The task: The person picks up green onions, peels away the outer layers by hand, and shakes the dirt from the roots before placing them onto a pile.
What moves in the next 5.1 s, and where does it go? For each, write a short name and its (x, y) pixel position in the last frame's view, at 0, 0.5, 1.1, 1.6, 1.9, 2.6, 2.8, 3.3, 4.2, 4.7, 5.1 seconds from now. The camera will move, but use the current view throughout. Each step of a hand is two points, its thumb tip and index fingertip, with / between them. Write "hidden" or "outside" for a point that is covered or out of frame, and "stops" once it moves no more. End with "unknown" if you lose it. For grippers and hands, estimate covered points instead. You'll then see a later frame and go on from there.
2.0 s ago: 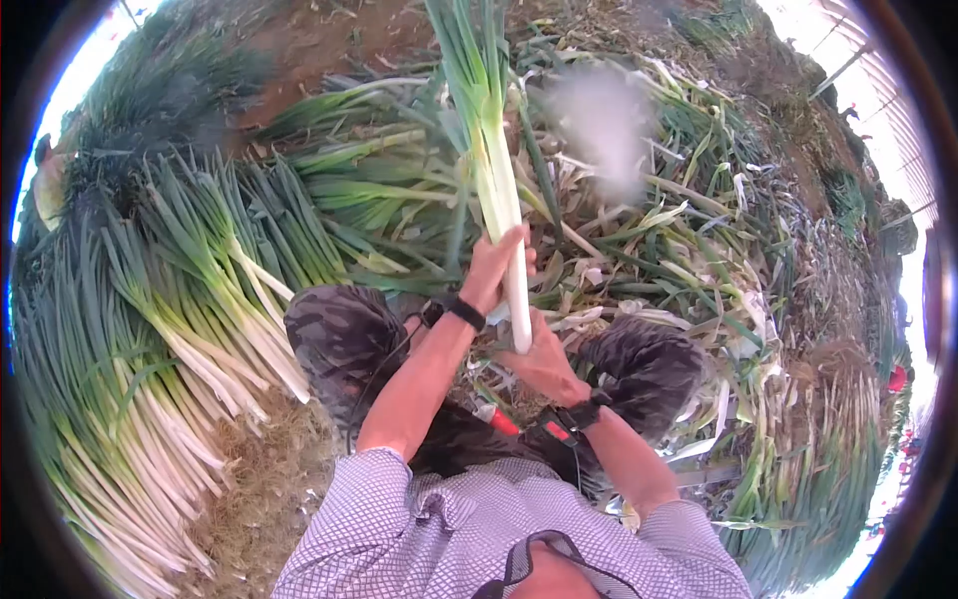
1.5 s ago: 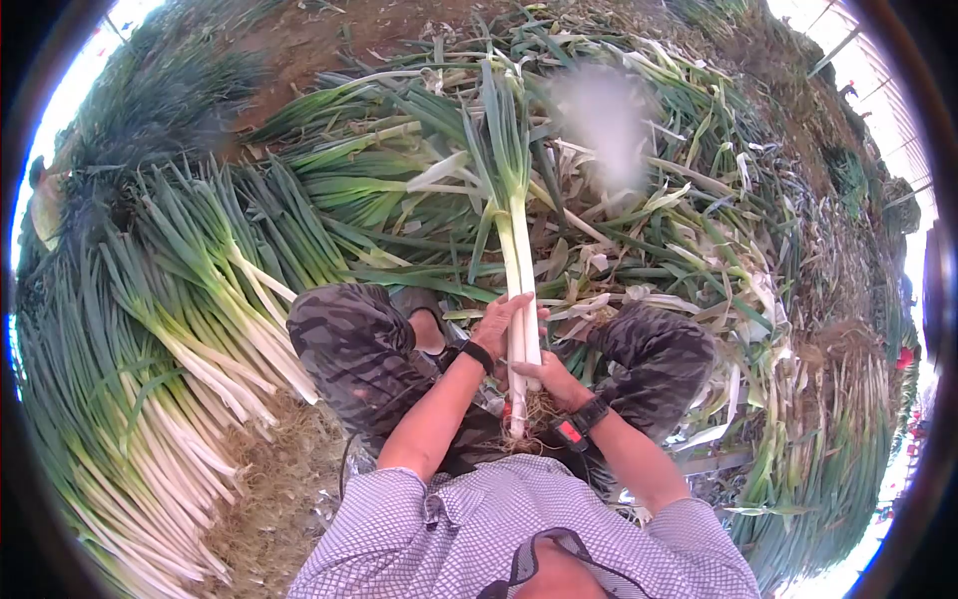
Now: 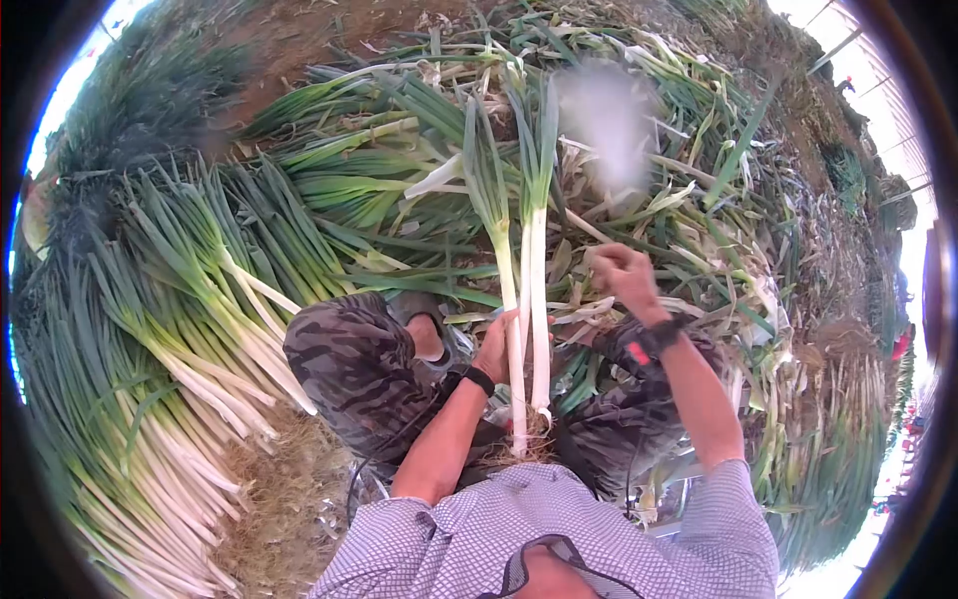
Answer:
left hand: (517, 310)/(547, 315) (527, 319)/(520, 321) (538, 321)/(528, 319) (545, 331)/(524, 324) (540, 333)/(516, 326) (530, 318)/(535, 322) (525, 316)/(530, 321) (544, 324)/(527, 321) (540, 329)/(519, 325) stops
right hand: (601, 257)/(598, 253) (492, 236)/(511, 231) (521, 230)/(523, 232) (543, 231)/(540, 239) (538, 233)/(540, 242) (544, 242)/(542, 246) (545, 256)/(543, 255) (618, 228)/(616, 224) (529, 243)/(537, 253) (531, 257)/(532, 258) (531, 242)/(542, 245)

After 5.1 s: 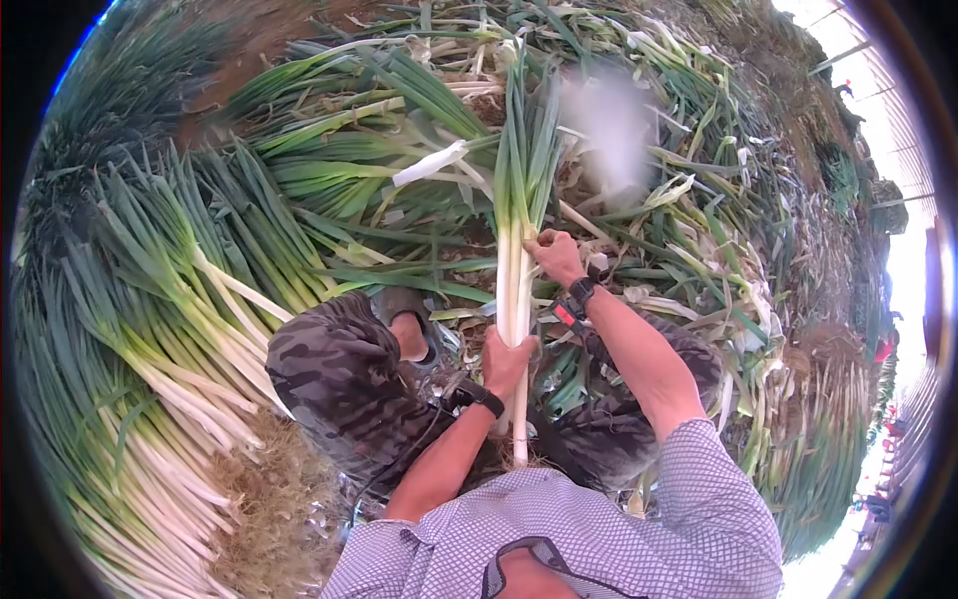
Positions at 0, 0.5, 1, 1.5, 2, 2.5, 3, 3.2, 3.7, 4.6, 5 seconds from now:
bunch of three green onions: (515, 244) (514, 245) (518, 249) (510, 246) (526, 247) (514, 264) (518, 267) (514, 264) (526, 255) stops
strip of onion skin: hidden (533, 281) (536, 294) (575, 477) hidden hidden hidden hidden hidden hidden hidden
left hand: (533, 337)/(512, 333) (531, 331)/(521, 330) (535, 335)/(519, 331) (506, 324)/(516, 329) (524, 326)/(522, 325) (521, 351)/(516, 343) (529, 351)/(523, 338) (526, 347)/(520, 335) (528, 344)/(539, 341) (545, 351)/(535, 337) (548, 350)/(540, 339)
right hand: (528, 241)/(538, 244) (539, 276)/(540, 276) (539, 289)/(544, 278) (574, 472)/(581, 469) (617, 307)/(610, 300) (513, 299)/(515, 306) (534, 295)/(534, 292) (521, 302)/(516, 296) (541, 274)/(532, 274) (542, 247)/(548, 252) (548, 237)/(552, 246)

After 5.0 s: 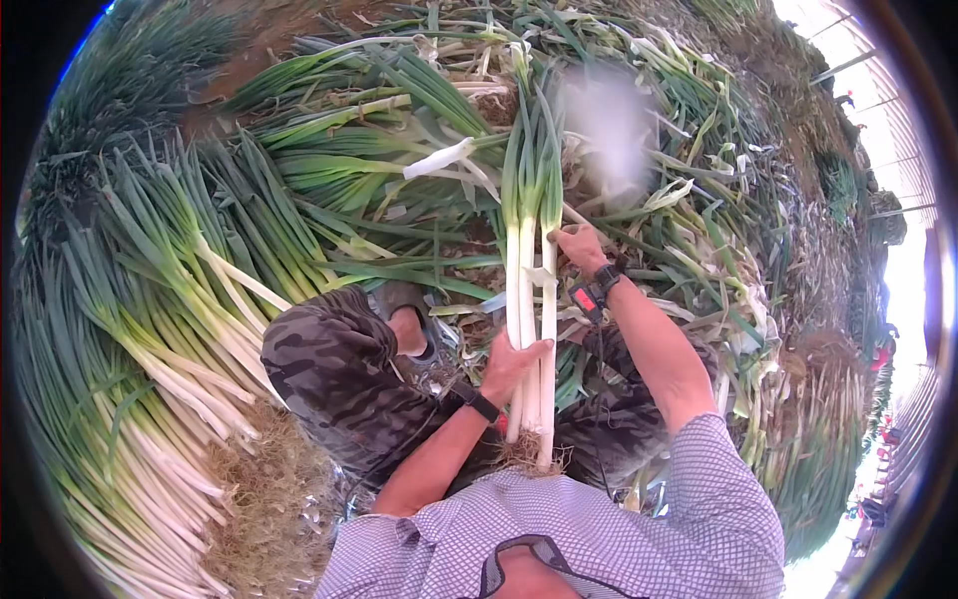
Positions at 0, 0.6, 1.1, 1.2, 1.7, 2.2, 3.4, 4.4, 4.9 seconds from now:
bunch of three green onions: (530, 244) (534, 243) (538, 245) (535, 246) (529, 245) (552, 254) (550, 250) (545, 247) (539, 249)
strip of onion skin: hidden (553, 262) (571, 371) (572, 353) (614, 462) (546, 468) hidden hidden hidden
left hand: (549, 343)/(541, 333) (540, 340)/(545, 338) (531, 337)/(548, 337) (527, 327)/(547, 332) (531, 323)/(536, 326) (554, 327)/(556, 336) (546, 345)/(545, 352) (522, 337)/(532, 349) (545, 345)/(540, 351)
right hand: (550, 233)/(553, 243) (561, 245)/(558, 243) (579, 363)/(572, 365) (577, 343)/(575, 349) (649, 475)/(635, 469) (540, 476)/(538, 471) (579, 275)/(570, 289) (551, 304)/(558, 317) (548, 277)/(550, 293)

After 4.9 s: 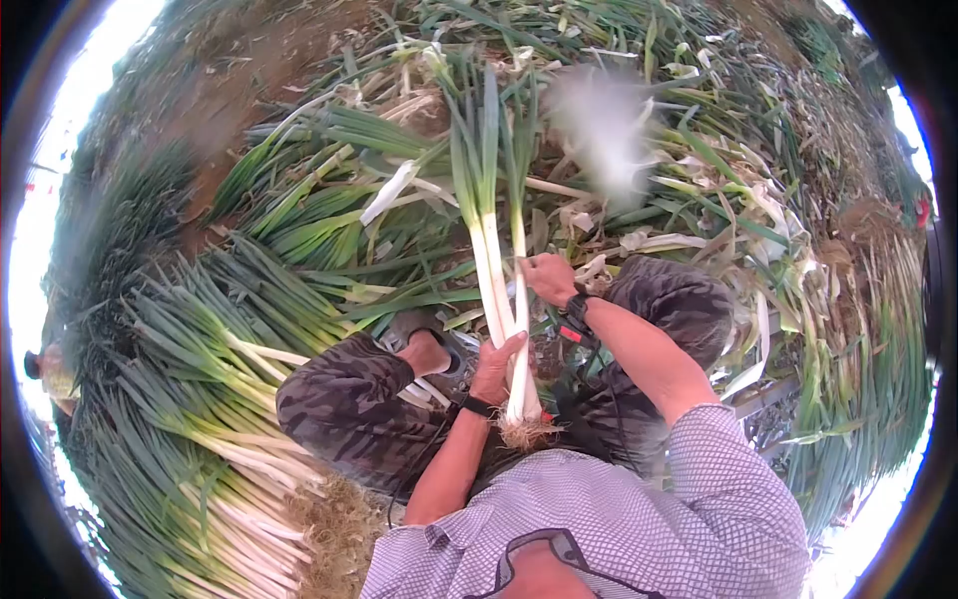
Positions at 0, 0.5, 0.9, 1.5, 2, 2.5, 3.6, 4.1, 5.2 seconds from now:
bunch of three green onions: (494, 240) (502, 238) (496, 260) (490, 314) (147, 387) (216, 406) hidden hidden hidden
single thick green onion: (399, 187) (399, 187) (399, 187) (399, 187) (399, 187) (399, 187) (399, 187) (399, 187) (507, 92)
handful of onion leaf scraps: hidden hidden hidden hidden hidden hidden (622, 222) (708, 170) hidden
left hand: (522, 332)/(524, 338) (528, 337)/(525, 342) (506, 404)/(487, 375) (461, 493)/(433, 462) (238, 412)/(229, 414) (283, 412)/(285, 419) (318, 240)/(344, 230) (352, 272)/(364, 261) (479, 255)/(482, 252)
right hand: (519, 262)/(532, 274) (556, 261)/(566, 260) (462, 289)/(465, 288) (491, 325)/(479, 315) (424, 348)/(418, 333) (540, 291)/(539, 281) (633, 220)/(633, 219) (733, 184)/(725, 159) (542, 133)/(538, 118)

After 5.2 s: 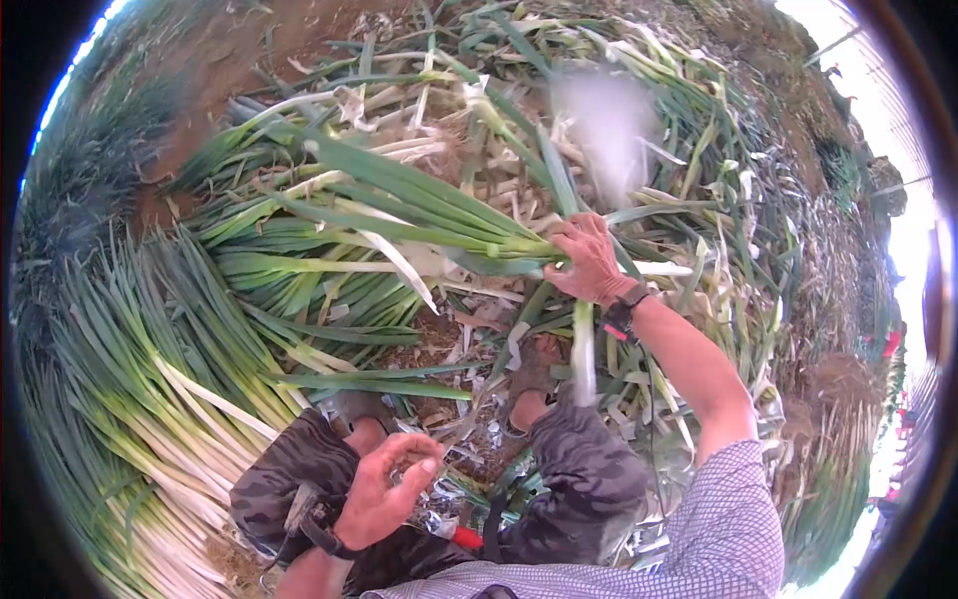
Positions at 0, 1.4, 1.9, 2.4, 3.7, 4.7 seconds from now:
single thick green onion: (539, 250) (256, 290) (240, 287) (234, 306) (291, 399) (310, 402)
pair of unpeeled green onions: (314, 183) (314, 183) (314, 183) (305, 213) (355, 322) (358, 371)
left hand: (432, 467)/(437, 454) (159, 273)/(188, 274) (295, 307)/(308, 316) (300, 320)/(310, 331) (369, 455)/(378, 455) (404, 462)/(418, 457)
right hand: (554, 266)/(555, 243) (407, 387)/(414, 365) (362, 186)/(361, 173) (372, 224)/(377, 209) (430, 466)/(431, 459) (453, 510)/(446, 489)

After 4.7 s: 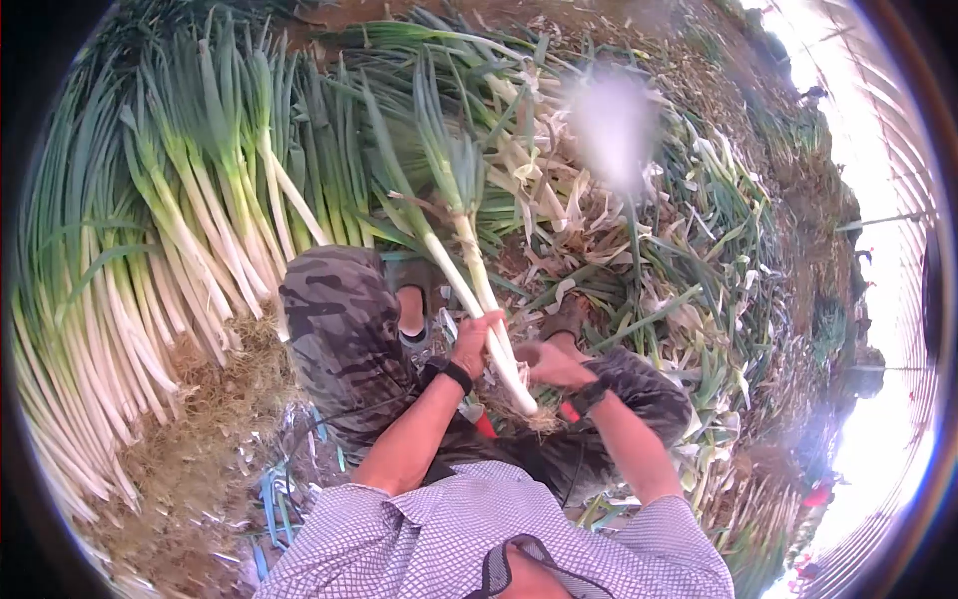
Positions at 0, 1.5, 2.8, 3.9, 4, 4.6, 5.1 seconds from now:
pair of unpeeled green onions: (467, 240) (456, 227) (476, 235) (472, 244) (471, 252) (467, 272) (468, 266)
left hand: (496, 311)/(502, 316) (494, 315)/(490, 323) (495, 298)/(498, 306) (485, 291)/(494, 302) (489, 291)/(493, 301) (488, 304)/(488, 308) (488, 299)/(491, 308)
right hand: (514, 373)/(510, 356) (706, 304)/(714, 287) (494, 245)/(493, 241) (490, 302)/(491, 277) (492, 312)/(496, 285) (493, 284)/(495, 290) (480, 261)/(479, 270)

